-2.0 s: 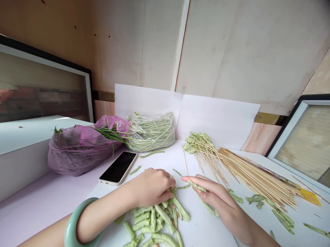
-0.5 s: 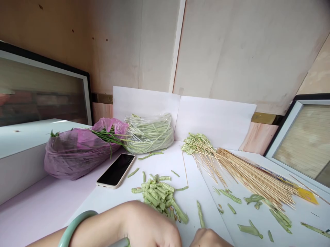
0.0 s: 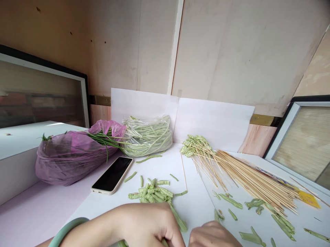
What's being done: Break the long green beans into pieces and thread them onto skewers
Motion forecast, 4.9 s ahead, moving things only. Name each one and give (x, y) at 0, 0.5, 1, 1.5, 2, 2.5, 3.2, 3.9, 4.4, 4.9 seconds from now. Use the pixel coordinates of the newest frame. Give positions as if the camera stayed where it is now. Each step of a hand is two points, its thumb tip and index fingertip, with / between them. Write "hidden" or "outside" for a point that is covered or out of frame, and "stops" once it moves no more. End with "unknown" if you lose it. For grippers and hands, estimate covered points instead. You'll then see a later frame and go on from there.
long green bean: hidden hidden (213, 208) (181, 207) (188, 206) (220, 225) (191, 205) (201, 212) (208, 218) (186, 204)

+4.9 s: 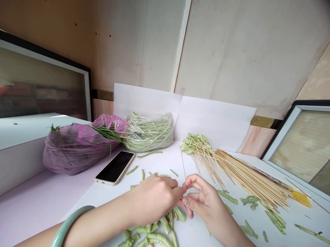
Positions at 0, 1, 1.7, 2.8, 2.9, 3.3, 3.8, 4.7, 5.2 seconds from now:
long green bean: (186, 195) hidden (181, 199) (177, 232) (176, 222) (196, 187) (183, 184) (180, 194) (178, 193)
left hand: (182, 202)/(174, 204) outside (190, 214)/(175, 201) outside/(166, 244) (196, 240)/outside (170, 171)/(173, 175) (173, 190)/(171, 185) (180, 196)/(177, 198) (182, 200)/(177, 200)
right hand: (180, 192)/(186, 193) (202, 220)/outside (184, 200)/(186, 182) unknown

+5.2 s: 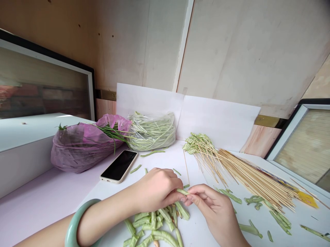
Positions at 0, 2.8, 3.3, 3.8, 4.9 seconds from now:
long curved green bean: hidden (153, 90) (172, 148) (174, 158) (199, 170)
long green bean: hidden (166, 98) (196, 163) hidden hidden
right hand: (190, 192)/(188, 197) (157, 88)/(159, 91) (178, 145)/(180, 148) (184, 160)/(178, 160) unknown

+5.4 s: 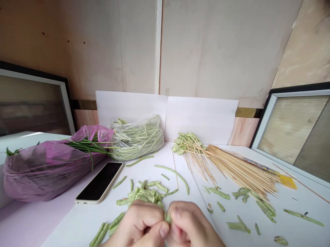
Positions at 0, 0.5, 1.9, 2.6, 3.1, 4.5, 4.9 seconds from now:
long green bean: (168, 218) (201, 188) (196, 216) (204, 246) (202, 211) hidden (193, 198)
left hand: (172, 227)/(148, 240) (173, 216)/(165, 222) (180, 200)/(174, 198) (188, 224)/(182, 230) (178, 189)/(173, 196) outside (170, 222)/(168, 214)
right hand: (167, 210)/(181, 234) (181, 148)/(178, 153) (174, 203)/(177, 190) (186, 221)/(201, 236) (191, 172)/(193, 188) outside (184, 178)/(179, 191)

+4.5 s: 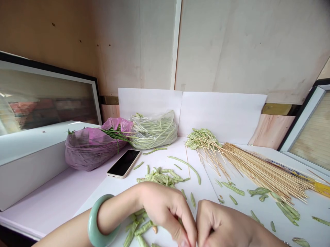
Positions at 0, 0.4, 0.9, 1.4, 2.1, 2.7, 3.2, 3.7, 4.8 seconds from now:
long green bean: hidden (204, 183) (185, 186) (190, 198) (191, 175) (187, 180) (191, 196) (190, 182) hidden
left hand: outside (182, 199)/(179, 193) (194, 194)/(182, 184) (195, 202)/(185, 208) (182, 191)/(174, 184) (195, 186)/(190, 192) (192, 201)/(189, 207) (194, 184)/(188, 193) (177, 179)/(170, 180)
right hand: outside (197, 165)/(191, 177) (185, 186)/(184, 175) (189, 202)/(197, 216) (193, 174)/(187, 169) (188, 184)/(191, 184) (187, 199)/(191, 204) (192, 180)/(192, 195) (210, 176)/(197, 173)

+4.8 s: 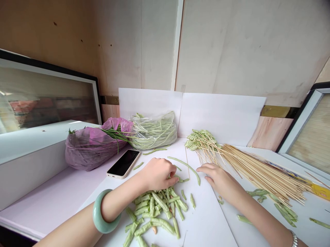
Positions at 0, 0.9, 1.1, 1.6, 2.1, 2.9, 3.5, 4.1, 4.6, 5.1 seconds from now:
long curved green bean: (187, 165) (189, 185) (196, 187) (197, 206) (200, 205) (196, 187) (198, 191) (204, 202) (211, 215) (202, 192)
left hand: (177, 180)/(170, 181) (200, 197)/(182, 186) (199, 198)/(183, 190) (197, 216)/(189, 221) (202, 208)/(188, 215) (174, 189)/(170, 186) (195, 193)/(186, 196) outside (213, 216)/(201, 226) (181, 180)/(176, 181)
right hand: (209, 176)/(196, 174) (198, 188)/(184, 186) (198, 188)/(193, 185) (195, 207)/(196, 215) (193, 203)/(196, 213) (190, 188)/(189, 193) (194, 190)/(191, 185) outside (211, 189)/(220, 209) (196, 177)/(189, 164)

